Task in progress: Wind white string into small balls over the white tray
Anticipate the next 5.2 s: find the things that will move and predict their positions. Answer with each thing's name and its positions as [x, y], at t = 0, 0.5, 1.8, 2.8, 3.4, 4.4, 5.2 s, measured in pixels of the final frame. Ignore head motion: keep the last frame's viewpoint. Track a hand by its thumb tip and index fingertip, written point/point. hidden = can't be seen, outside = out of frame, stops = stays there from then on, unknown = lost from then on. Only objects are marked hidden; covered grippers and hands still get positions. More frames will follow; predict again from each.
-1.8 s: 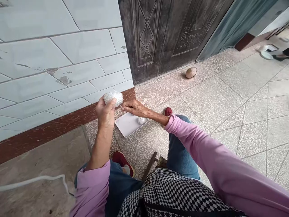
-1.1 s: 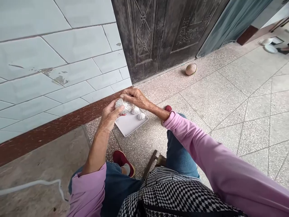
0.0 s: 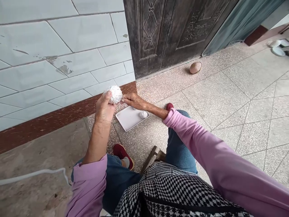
large white string ball: [115, 95] [113, 96] [127, 106] [128, 103] [107, 96] [126, 102] [118, 95]
small white string ball: [143, 115] [142, 116] [144, 114] [143, 112] hidden [135, 121] [134, 121]
left hand: [112, 89]/[115, 91] [117, 92]/[110, 92] [133, 104]/[130, 102] [127, 104]/[126, 97] [108, 95]/[99, 98] [126, 99]/[124, 98] [118, 97]/[116, 92]
right hand: [120, 100]/[124, 105] [116, 102]/[125, 105] [119, 96]/[128, 98] [120, 91]/[129, 94] [113, 107]/[123, 109] [113, 91]/[127, 94] [120, 92]/[126, 96]

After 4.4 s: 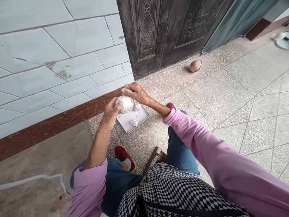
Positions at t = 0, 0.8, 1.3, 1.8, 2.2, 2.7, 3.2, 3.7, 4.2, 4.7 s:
large white string ball: [125, 104] [117, 97] [110, 97] [124, 103] [125, 104] [119, 100] [110, 97] [130, 105] [117, 99] [112, 98]
small white string ball: [135, 122] [134, 122] [137, 120] [141, 115] [138, 120] stops
left hand: [124, 101]/[123, 100] [116, 99]/[114, 94] [114, 96]/[102, 95] [128, 102]/[120, 99] [129, 103]/[121, 99] [118, 100]/[117, 91] [112, 95]/[105, 93] [132, 106]/[129, 98] [116, 98]/[115, 93] [114, 96]/[106, 94]
right hand: [112, 94]/[126, 96] [119, 94]/[125, 98] [115, 109]/[122, 111] [115, 92]/[127, 96] [115, 91]/[126, 95] [114, 92]/[126, 97] [112, 106]/[120, 111] [116, 92]/[127, 97] [120, 92]/[125, 96] [112, 106]/[121, 109]

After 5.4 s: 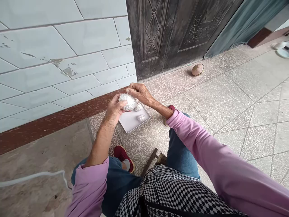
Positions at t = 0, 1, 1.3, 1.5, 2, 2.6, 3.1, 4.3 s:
large white string ball: [128, 102] [118, 95] [113, 95] [117, 97] [124, 100] [114, 97] [130, 104] [115, 98]
small white string ball: [141, 118] [141, 119] [136, 120] [125, 122] [123, 119] [123, 120] [131, 123] [128, 121]
left hand: [128, 101]/[125, 96] [114, 94]/[113, 94] [117, 96]/[109, 93] [126, 101]/[116, 94] [124, 102]/[120, 94] [118, 98]/[110, 93] [135, 108]/[129, 96] [122, 96]/[113, 94]
right hand: [116, 91]/[133, 94] [124, 100]/[128, 103] [120, 103]/[126, 107] [118, 95]/[127, 100] [118, 90]/[129, 95] [119, 105]/[124, 109] [122, 94]/[133, 95] [115, 106]/[126, 109]

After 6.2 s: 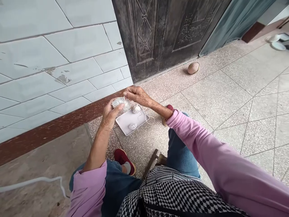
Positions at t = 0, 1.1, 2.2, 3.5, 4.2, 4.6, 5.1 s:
large white string ball: hidden [108, 101] [7, 137] [114, 104] [126, 102] [118, 98] [111, 101]
small white string ball: [132, 127] [132, 127] hidden [139, 116] stops
right hand: [116, 94]/[127, 99] [116, 112]/[124, 114] unknown

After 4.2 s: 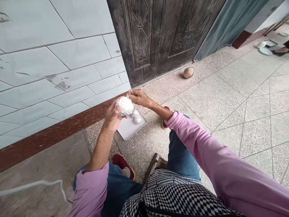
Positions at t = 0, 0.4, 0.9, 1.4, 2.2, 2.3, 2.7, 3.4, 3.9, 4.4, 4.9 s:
large white string ball: [125, 106] [116, 103] [110, 106] [125, 111] [123, 107] [122, 106] [116, 102] [126, 107] [126, 107] [125, 107] [123, 107]
left hand: [122, 104]/[124, 100] [118, 104]/[111, 99] [116, 105]/[106, 103] [122, 106]/[126, 108] [122, 106]/[122, 102] [121, 106]/[120, 101] [116, 101]/[112, 99] [128, 106]/[124, 101] [127, 106]/[125, 101] [121, 103]/[125, 101] [124, 108]/[121, 100]
right hand: [122, 97]/[128, 100] [122, 100]/[125, 104] [113, 116]/[120, 118] [121, 99]/[128, 103] [118, 97]/[127, 101] [119, 97]/[126, 101] [123, 107]/[126, 110] [121, 97]/[132, 100] [116, 98]/[128, 101] [116, 95]/[130, 99] [121, 96]/[127, 100]

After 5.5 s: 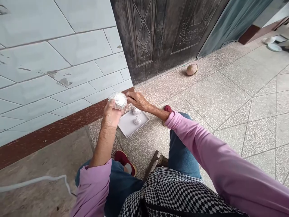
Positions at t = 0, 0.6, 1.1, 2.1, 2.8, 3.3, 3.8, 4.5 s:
large white string ball: [118, 101] [111, 102] [128, 107] [114, 101] [120, 103] [112, 100] [129, 109] [114, 100]
small white string ball: [138, 121] [140, 118] [140, 116] [142, 120] [141, 116] [136, 117] [126, 123] [130, 125]
left hand: [114, 97]/[116, 97] [115, 99]/[106, 98] [129, 104]/[127, 102] [122, 101]/[113, 98] [117, 102]/[118, 96] [114, 98]/[107, 96] [132, 110]/[130, 103] [110, 99]/[107, 94]
right hand: [125, 98]/[127, 100] [119, 111]/[125, 115] [118, 91]/[131, 98] [118, 103]/[124, 107] [121, 97]/[127, 101] [121, 104]/[128, 107] [118, 100]/[131, 101] [121, 104]/[125, 108]

